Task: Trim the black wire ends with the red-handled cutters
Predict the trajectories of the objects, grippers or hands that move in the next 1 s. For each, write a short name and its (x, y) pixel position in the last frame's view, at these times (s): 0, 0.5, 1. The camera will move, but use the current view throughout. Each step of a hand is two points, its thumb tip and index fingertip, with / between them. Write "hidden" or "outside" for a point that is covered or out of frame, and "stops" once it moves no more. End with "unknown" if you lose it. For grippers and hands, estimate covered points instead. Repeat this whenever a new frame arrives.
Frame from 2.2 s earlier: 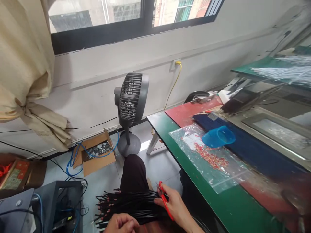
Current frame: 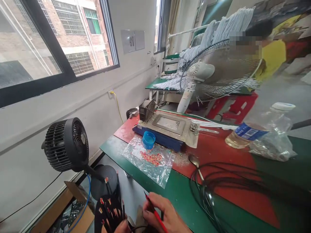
red-handled cutters: (155, 213) (151, 209) (153, 205)
right hand: (143, 214)/(146, 219) (145, 203)/(146, 205) (141, 202)/(146, 205)

